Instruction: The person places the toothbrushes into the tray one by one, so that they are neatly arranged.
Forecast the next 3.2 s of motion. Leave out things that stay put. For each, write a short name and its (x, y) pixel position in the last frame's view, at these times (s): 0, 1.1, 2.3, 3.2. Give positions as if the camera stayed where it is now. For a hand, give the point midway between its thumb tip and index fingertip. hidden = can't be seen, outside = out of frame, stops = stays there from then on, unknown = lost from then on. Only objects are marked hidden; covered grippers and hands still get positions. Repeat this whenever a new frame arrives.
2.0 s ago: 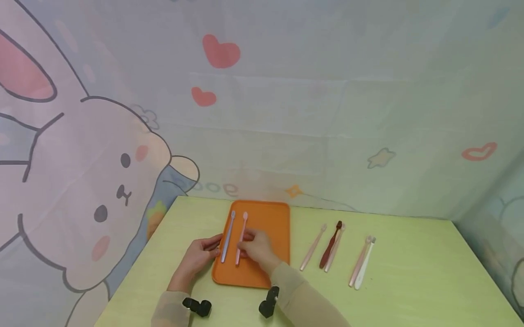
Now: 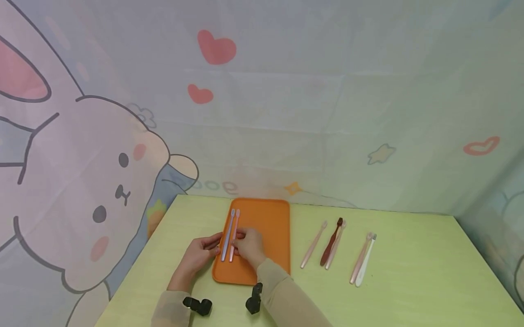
right hand: (233, 232) (234, 233) (241, 225) (261, 215)

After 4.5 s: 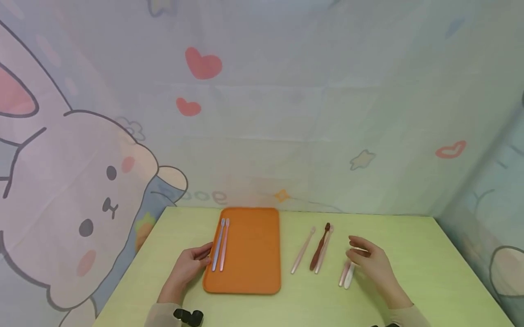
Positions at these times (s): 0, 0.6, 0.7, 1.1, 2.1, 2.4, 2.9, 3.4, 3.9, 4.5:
white toothbrush: (353, 264) (353, 264) (353, 264) (353, 263) (363, 266) (363, 266) (364, 267) (366, 268) (367, 266) (363, 264)
right hand: (341, 239) (349, 249) (348, 251) (347, 252) (356, 259) (356, 260) (356, 261) (357, 260) (358, 259) (354, 256)

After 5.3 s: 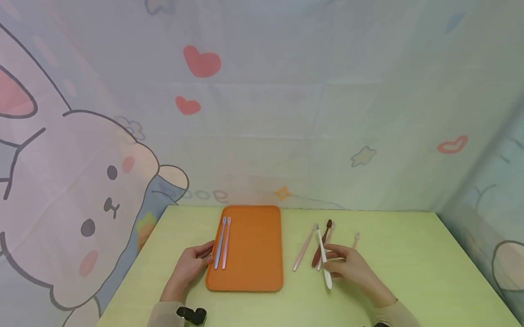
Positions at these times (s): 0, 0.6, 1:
white toothbrush: (323, 256) (288, 257) (269, 252)
right hand: (318, 249) (285, 248) (267, 245)

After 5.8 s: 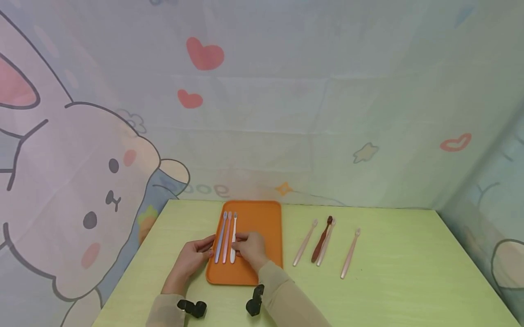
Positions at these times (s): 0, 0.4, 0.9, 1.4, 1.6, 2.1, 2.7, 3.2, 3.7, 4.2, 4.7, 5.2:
right hand: (233, 234) (234, 235) (237, 238) (241, 236) (245, 235) (258, 234) (293, 231) (332, 232) (346, 240) (344, 244) stops

